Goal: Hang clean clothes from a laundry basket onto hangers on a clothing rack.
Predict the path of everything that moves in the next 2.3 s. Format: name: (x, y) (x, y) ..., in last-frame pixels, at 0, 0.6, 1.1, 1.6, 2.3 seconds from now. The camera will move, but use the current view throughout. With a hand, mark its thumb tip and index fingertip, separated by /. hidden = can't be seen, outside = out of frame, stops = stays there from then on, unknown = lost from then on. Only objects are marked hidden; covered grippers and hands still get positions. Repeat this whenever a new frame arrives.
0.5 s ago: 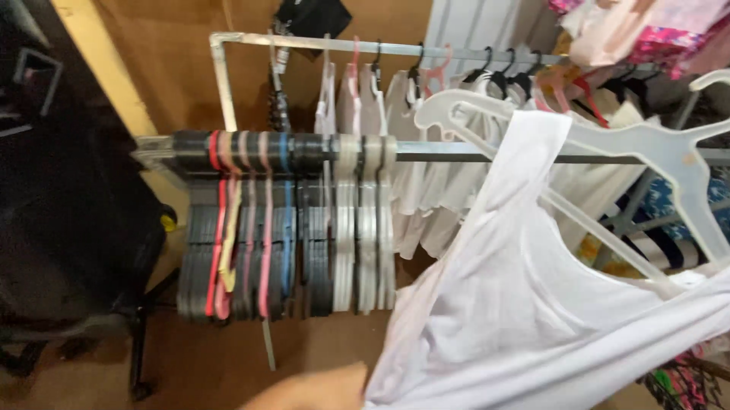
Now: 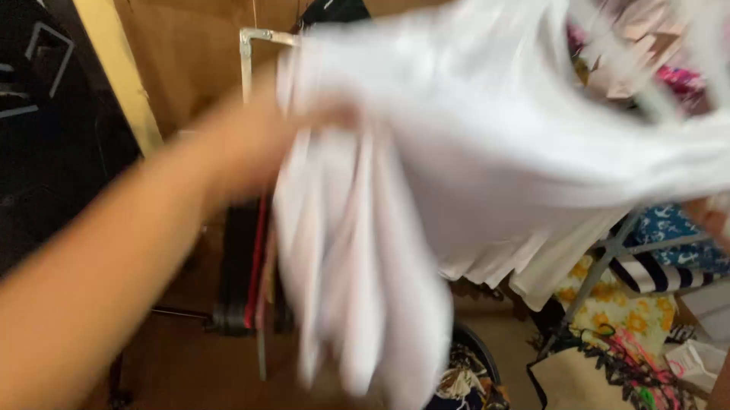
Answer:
white tank top on a translucent hanger: (445, 159) (401, 52) (334, 71) (311, 118) (321, 133)
dark floral garment on a white hanger: (302, 114) (302, 114) (290, 128) (270, 121) (277, 137)
left hand: (357, 119)/(359, 103) (347, 61)/(356, 47) (314, 117)/(314, 108) (291, 98)/(296, 89) (301, 104)/(303, 84)

